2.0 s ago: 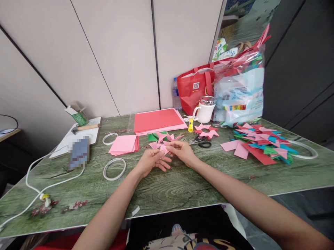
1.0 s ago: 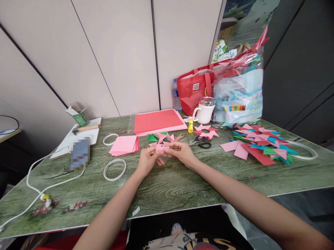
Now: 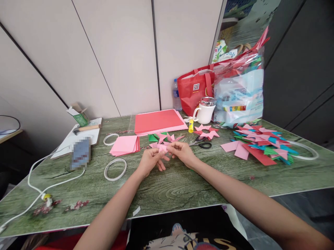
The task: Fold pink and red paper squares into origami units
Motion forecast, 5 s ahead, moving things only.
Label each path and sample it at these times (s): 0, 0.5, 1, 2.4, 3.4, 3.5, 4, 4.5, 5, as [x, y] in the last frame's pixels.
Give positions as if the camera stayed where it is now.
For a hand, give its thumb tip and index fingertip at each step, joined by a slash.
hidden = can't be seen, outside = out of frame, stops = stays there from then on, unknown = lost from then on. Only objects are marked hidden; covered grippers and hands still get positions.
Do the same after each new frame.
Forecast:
folded pink origami unit: [163, 149] [165, 150] [168, 153] [161, 147] [168, 145] [169, 145] [186, 135] stops
left hand: [166, 151]/[167, 155] [169, 154]/[169, 159] [173, 159]/[171, 166] [161, 148]/[159, 157] [129, 146]/[130, 149] [127, 146]/[128, 147] [127, 144]/[129, 138] [132, 150]/[133, 147] [129, 151]/[134, 146]
right hand: [167, 149]/[168, 150] [167, 150]/[166, 152] [165, 151]/[167, 154] [166, 148]/[166, 149] [163, 162]/[160, 161] [163, 162]/[158, 158] [166, 156]/[163, 154] [165, 155]/[161, 155] [141, 156]/[138, 148]

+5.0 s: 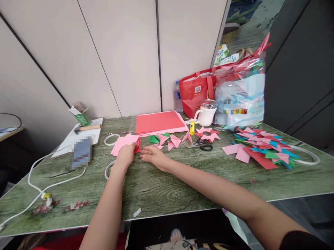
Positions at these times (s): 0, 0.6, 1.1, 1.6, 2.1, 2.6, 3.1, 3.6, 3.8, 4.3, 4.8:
red paper square: hidden hidden hidden hidden hidden [134, 144] [133, 121] [163, 155] [164, 150] [164, 142] [162, 147]
red paper square: hidden hidden hidden hidden hidden hidden [131, 123] [157, 170] stops
left hand: [130, 151]/[135, 147] [131, 148]/[136, 143] [131, 147]/[134, 143] [129, 147]/[134, 142] [134, 150]/[134, 146] [127, 147]/[129, 139] [134, 148]/[132, 142] [146, 137]/[147, 139] [153, 136]/[155, 143] [158, 141]/[160, 137] [160, 148]/[159, 143]
right hand: [142, 157]/[140, 149] [141, 153]/[137, 146] [138, 151]/[135, 147] [139, 150]/[137, 145] [137, 148]/[135, 147] [138, 148]/[133, 146] [152, 125]/[155, 123] [174, 150]/[176, 151] [176, 143]/[176, 145] [173, 138]/[171, 134] [171, 155]/[169, 130]

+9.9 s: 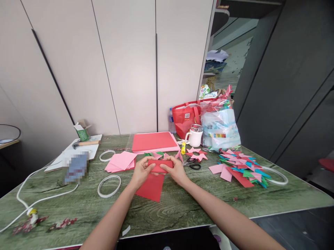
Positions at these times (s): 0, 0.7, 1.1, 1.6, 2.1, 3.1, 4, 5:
right hand: [162, 166]/[163, 162] [165, 161]/[166, 161] stops

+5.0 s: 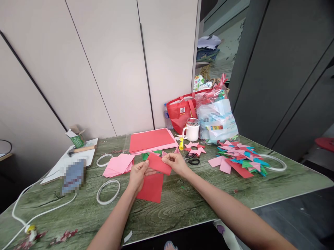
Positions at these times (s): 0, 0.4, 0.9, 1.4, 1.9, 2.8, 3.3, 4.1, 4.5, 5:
red paper square: [159, 164] [158, 162] [156, 163] [156, 161] [156, 162] [157, 168] [161, 169] [153, 159] stops
left hand: [151, 162]/[152, 166] [153, 163]/[156, 167] [159, 166]/[161, 173] [165, 172]/[165, 176] [157, 166]/[155, 173] [155, 165]/[155, 163] [154, 164]/[158, 166] [145, 159]/[145, 163] [143, 158]/[144, 161] [150, 162]/[146, 153]
right hand: [162, 160]/[163, 162] [162, 158]/[163, 161] [161, 159]/[160, 162] [162, 158]/[162, 161] [162, 159]/[162, 161] [161, 162]/[162, 165] [160, 162]/[160, 164] [159, 168]/[162, 164] [159, 162]/[157, 159] [155, 166]/[151, 159]

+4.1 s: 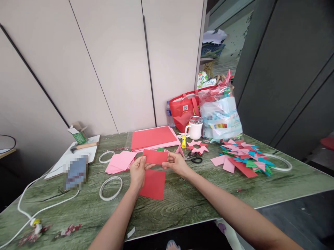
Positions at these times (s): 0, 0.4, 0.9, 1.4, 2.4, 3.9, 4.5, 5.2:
red paper square: [156, 157] [154, 159] [153, 157] [156, 162] [159, 160] [159, 164] stops
left hand: [147, 157]/[148, 161] [146, 156]/[147, 159] [153, 160]/[149, 151] [152, 162]/[151, 154] [149, 162]/[158, 155] [154, 160]/[154, 156] stops
right hand: [162, 166]/[164, 162] [162, 160]/[160, 157] [158, 164]/[154, 157] [162, 158]/[161, 151] [163, 160]/[165, 149] [161, 163]/[161, 158] stops

